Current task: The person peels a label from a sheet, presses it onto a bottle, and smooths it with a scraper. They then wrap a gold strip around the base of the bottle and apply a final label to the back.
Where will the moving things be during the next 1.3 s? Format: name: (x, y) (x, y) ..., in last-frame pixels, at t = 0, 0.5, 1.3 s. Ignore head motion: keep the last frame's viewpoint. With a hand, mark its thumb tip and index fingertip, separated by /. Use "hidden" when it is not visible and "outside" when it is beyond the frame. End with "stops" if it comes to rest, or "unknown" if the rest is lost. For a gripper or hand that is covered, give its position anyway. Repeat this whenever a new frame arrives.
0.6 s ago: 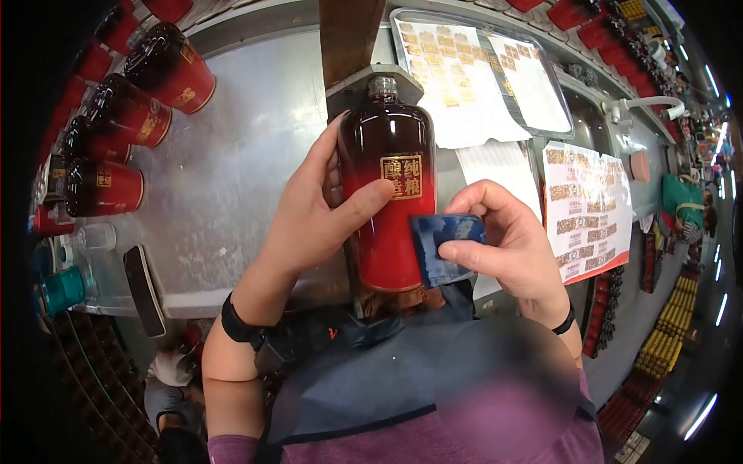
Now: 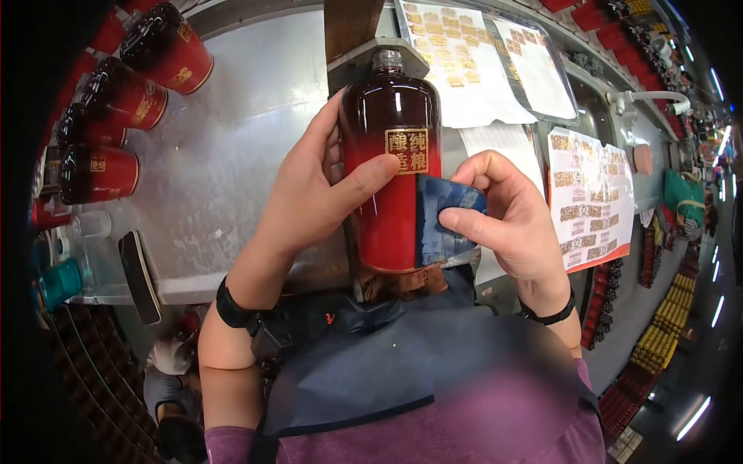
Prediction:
blue scraper: (447, 219) (446, 220) (494, 68)
left hand: (394, 160)/(366, 91) (396, 161)/(365, 89) (385, 239)/(348, 117)
right hand: (445, 219)/(455, 181) (444, 220)/(455, 183) (474, 96)/(466, 66)

